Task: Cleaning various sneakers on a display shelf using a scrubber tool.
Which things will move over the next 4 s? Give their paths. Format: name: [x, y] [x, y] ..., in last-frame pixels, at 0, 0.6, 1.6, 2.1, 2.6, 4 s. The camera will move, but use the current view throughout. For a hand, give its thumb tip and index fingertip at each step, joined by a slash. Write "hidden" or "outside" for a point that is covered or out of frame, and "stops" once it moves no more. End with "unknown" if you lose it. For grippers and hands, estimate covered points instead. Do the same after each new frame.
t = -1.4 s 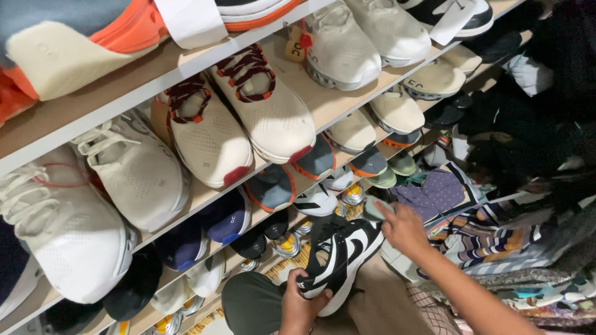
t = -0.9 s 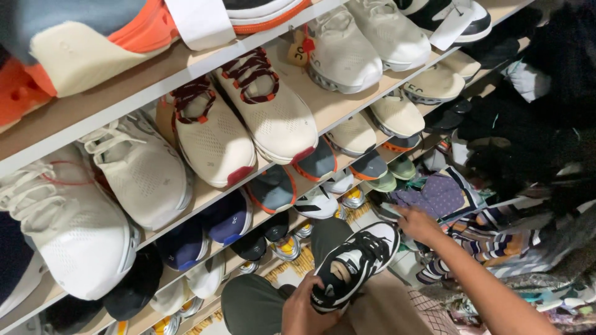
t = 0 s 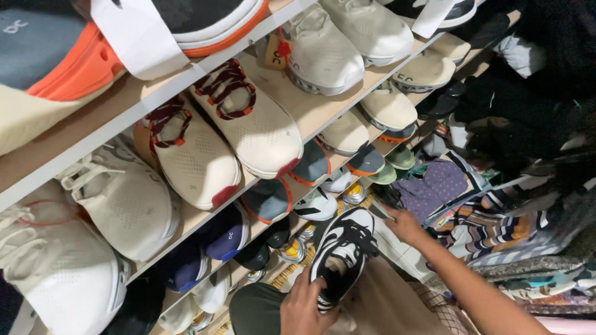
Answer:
black and white Nike sneaker: [341, 256] [332, 240] hidden hidden hidden outside
pale green scrubber: [380, 208] [336, 293] hidden hidden hidden [468, 9]
left hand: [332, 310]/[322, 284] [295, 282]/[314, 274] unknown
right hand: [383, 224]/[376, 208] [347, 297]/[326, 296] unknown

